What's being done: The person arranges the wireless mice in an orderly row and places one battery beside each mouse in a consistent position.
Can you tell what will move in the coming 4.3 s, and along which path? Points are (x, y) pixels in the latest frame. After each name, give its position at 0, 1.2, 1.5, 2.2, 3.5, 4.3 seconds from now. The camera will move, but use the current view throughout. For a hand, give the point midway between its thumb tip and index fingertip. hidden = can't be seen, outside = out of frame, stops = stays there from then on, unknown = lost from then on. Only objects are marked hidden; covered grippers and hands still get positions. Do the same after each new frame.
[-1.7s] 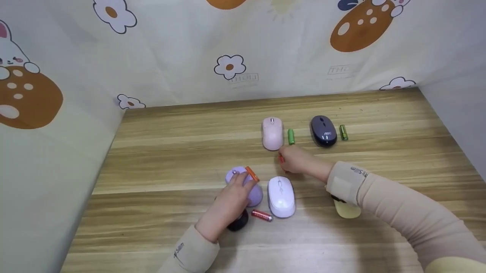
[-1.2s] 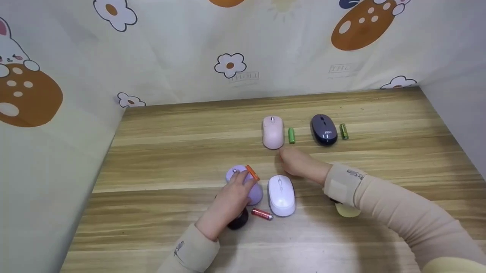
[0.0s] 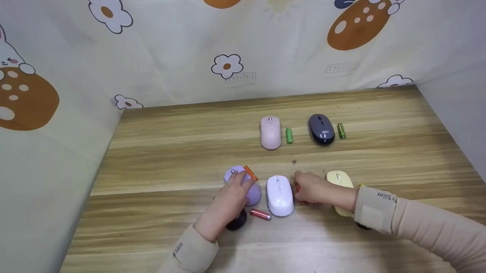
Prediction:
purple wireless mouse: (243, 186) (243, 186) (243, 186) (244, 186) (239, 177) (235, 175)
left hand: (248, 191) (248, 191) (247, 191) (248, 182) (245, 180) (240, 171)

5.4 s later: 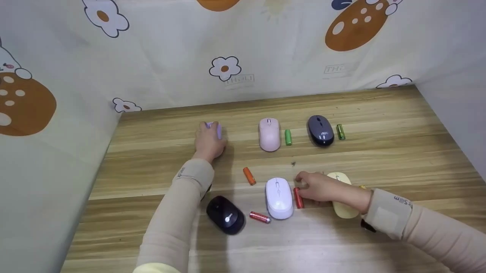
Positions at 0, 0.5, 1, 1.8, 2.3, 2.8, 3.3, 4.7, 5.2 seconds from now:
left hand: (217, 134) (219, 132) (219, 133) (235, 153) (249, 180) (246, 177) (241, 178) (233, 141) (232, 141)
right hand: (294, 188) (292, 190) (293, 191) (342, 172) (344, 187) (330, 188) stops

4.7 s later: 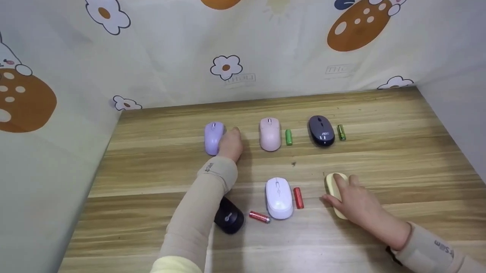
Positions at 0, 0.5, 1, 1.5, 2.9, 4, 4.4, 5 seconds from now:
black wireless mouse: (226, 215) (226, 215) (226, 215) (226, 215) (225, 206) (218, 198) stops
left hand: (233, 140) (232, 140) (232, 140) (225, 159) (234, 208) (223, 199) stops

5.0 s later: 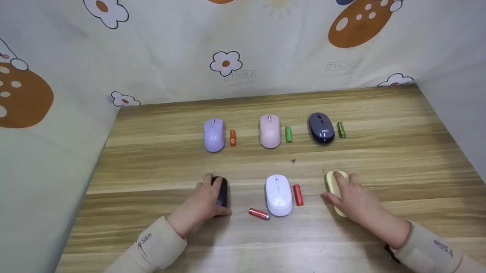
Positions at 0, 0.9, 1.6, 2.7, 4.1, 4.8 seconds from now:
left hand: (224, 196) (258, 216) (264, 220) (245, 194) (239, 199) (236, 198)

